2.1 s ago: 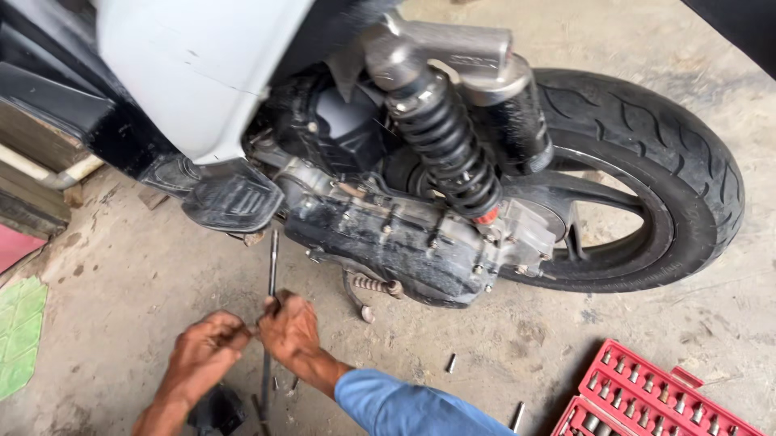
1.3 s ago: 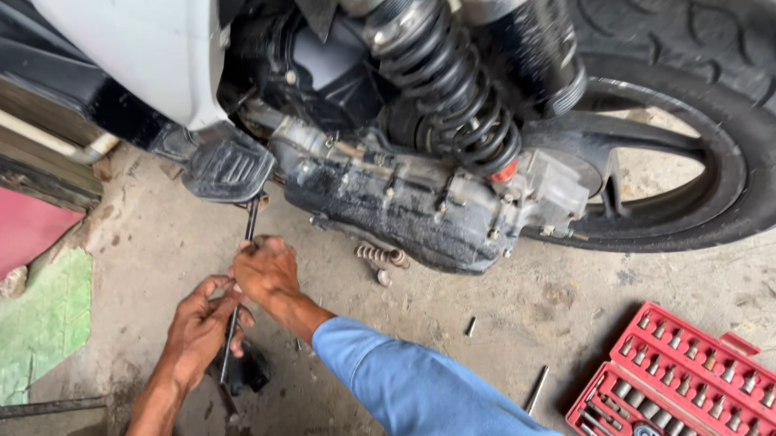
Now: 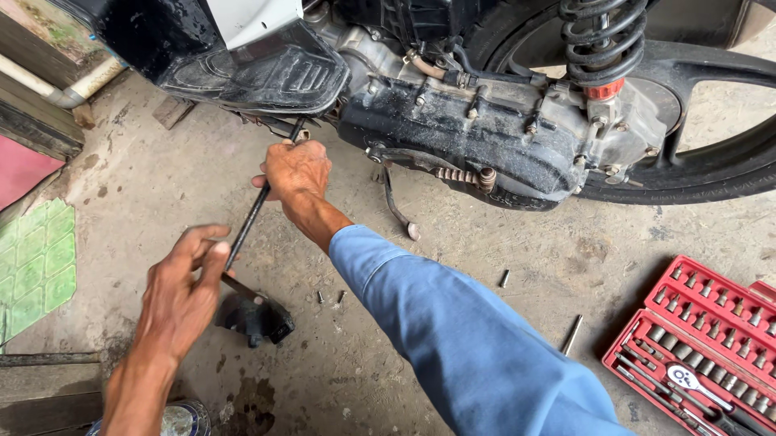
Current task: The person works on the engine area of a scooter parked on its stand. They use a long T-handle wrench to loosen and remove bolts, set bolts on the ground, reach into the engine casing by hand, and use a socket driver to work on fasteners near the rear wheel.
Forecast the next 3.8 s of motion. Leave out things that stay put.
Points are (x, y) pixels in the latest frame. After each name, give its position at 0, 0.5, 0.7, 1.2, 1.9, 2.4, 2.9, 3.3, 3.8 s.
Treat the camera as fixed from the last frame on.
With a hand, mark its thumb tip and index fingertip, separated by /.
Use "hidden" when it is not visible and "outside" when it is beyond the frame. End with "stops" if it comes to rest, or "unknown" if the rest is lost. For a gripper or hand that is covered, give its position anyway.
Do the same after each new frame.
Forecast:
long metal T-handle wrench: (257, 206) (261, 200) (263, 199) (260, 192) (256, 198) (261, 192) (255, 191) (251, 190) (248, 191)
left hand: (224, 248)/(223, 232) (238, 248)/(233, 262) (221, 235)/(236, 260) (210, 224)/(228, 249) (207, 222)/(223, 251) (214, 218)/(232, 247) (206, 215)/(229, 231) (193, 215)/(226, 228) (192, 211)/(225, 225)
right hand: (279, 141)/(270, 158) (275, 141)/(271, 162) (277, 142)/(274, 162) (226, 229)/(244, 245) (214, 268)/(235, 242) (220, 272)/(237, 236) (203, 265)/(215, 227) (200, 262)/(210, 233) (195, 257)/(209, 224)

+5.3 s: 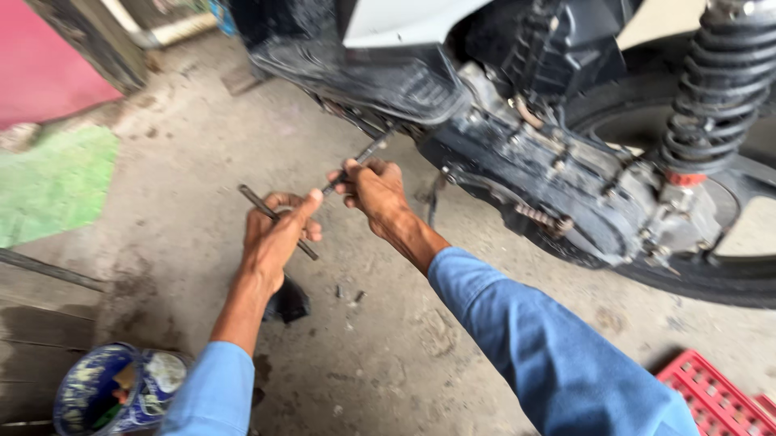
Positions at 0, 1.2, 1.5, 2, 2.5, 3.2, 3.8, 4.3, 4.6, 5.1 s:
long metal T-handle wrench: (332, 184) (338, 182) (342, 181) (346, 183) (346, 184) (345, 181) (348, 181) (341, 183) stops
left hand: (316, 196)/(308, 212) (291, 249)/(261, 205) (314, 226)/(289, 224) (292, 202)/(310, 234) (310, 243)/(289, 221) (289, 209)/(285, 247) (249, 157)/(300, 173) (294, 210)/(299, 235) (297, 205)/(305, 235) (305, 230)/(282, 210)
right hand: (350, 161)/(343, 170) (349, 157)/(346, 172) (350, 157)/(351, 173) (365, 145)/(360, 160) (366, 145)/(363, 160) (364, 148)/(360, 163) (365, 146)/(368, 169) (359, 141)/(364, 166) (353, 156)/(351, 169) (359, 152)/(357, 166)

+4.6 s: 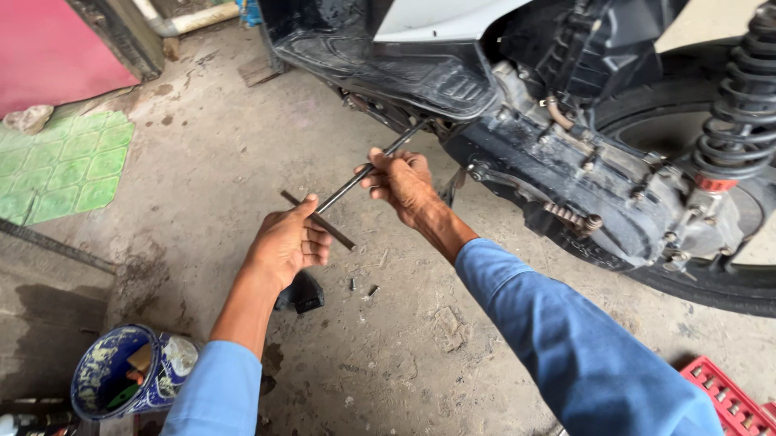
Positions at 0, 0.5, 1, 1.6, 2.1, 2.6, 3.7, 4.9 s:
left hand: (315, 197)/(321, 228) (323, 222)/(300, 201) (317, 202)/(325, 229) (322, 197)/(323, 236) (308, 220)/(300, 229) (315, 192)/(323, 222) (315, 199)/(322, 222) (317, 197)/(320, 231)

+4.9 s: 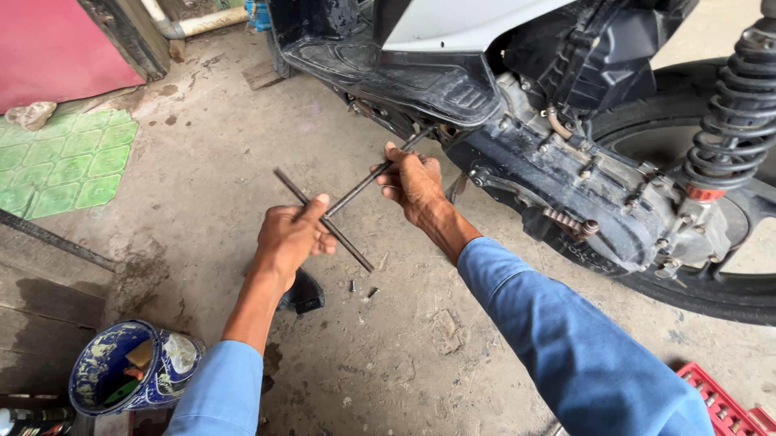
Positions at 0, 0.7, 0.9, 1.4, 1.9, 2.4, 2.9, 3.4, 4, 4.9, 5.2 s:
long metal T-handle wrench: (371, 177) (372, 176) (374, 177) (374, 181) (370, 179) (374, 176) (374, 182) (373, 175) (374, 176) (372, 231) (391, 271)
left hand: (325, 196)/(326, 230) (335, 212)/(322, 230) (328, 197)/(325, 215) (325, 243)/(314, 224) (345, 224)/(311, 218) (333, 199)/(331, 228) (332, 229)/(324, 231) (323, 211)/(324, 227) (328, 203)/(332, 218) (313, 261)/(312, 271) (340, 295)/(338, 304)
right hand: (390, 146)/(385, 159) (384, 145)/(388, 168) (390, 144)/(389, 163) (390, 149)/(392, 164) (387, 143)/(396, 165) (400, 145)/(390, 155) (394, 141)/(400, 162) (400, 146)/(392, 155) (395, 142)/(401, 162) (385, 209)/(377, 227) (406, 252)/(402, 273)

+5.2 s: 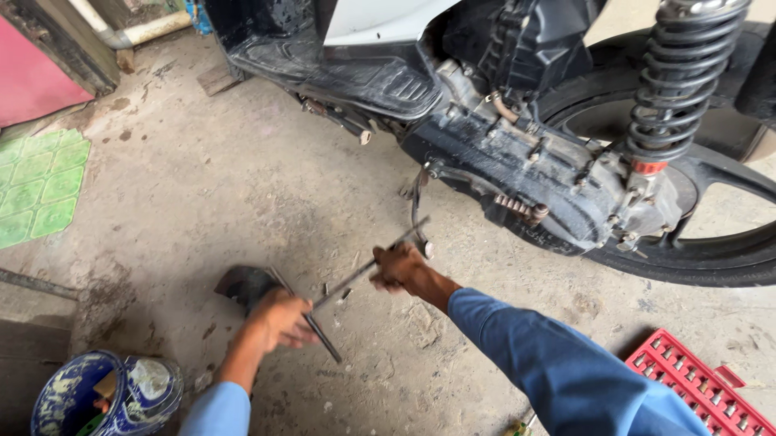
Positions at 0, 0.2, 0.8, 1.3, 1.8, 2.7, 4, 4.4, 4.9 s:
long metal T-handle wrench: (364, 269) (371, 301) (410, 310) stops
left hand: (311, 299)/(310, 309) (332, 327)/(334, 339) (376, 244)/(369, 263) (375, 113)/(379, 114) (374, 108)/(373, 110) (382, 102)/(381, 102) stops
right hand: (374, 249)/(372, 270) (378, 230)/(387, 253) (452, 139)/(455, 101) (440, 151)/(440, 86) (443, 160)/(440, 85) (440, 156)/(440, 82) (437, 166)/(441, 83) stops

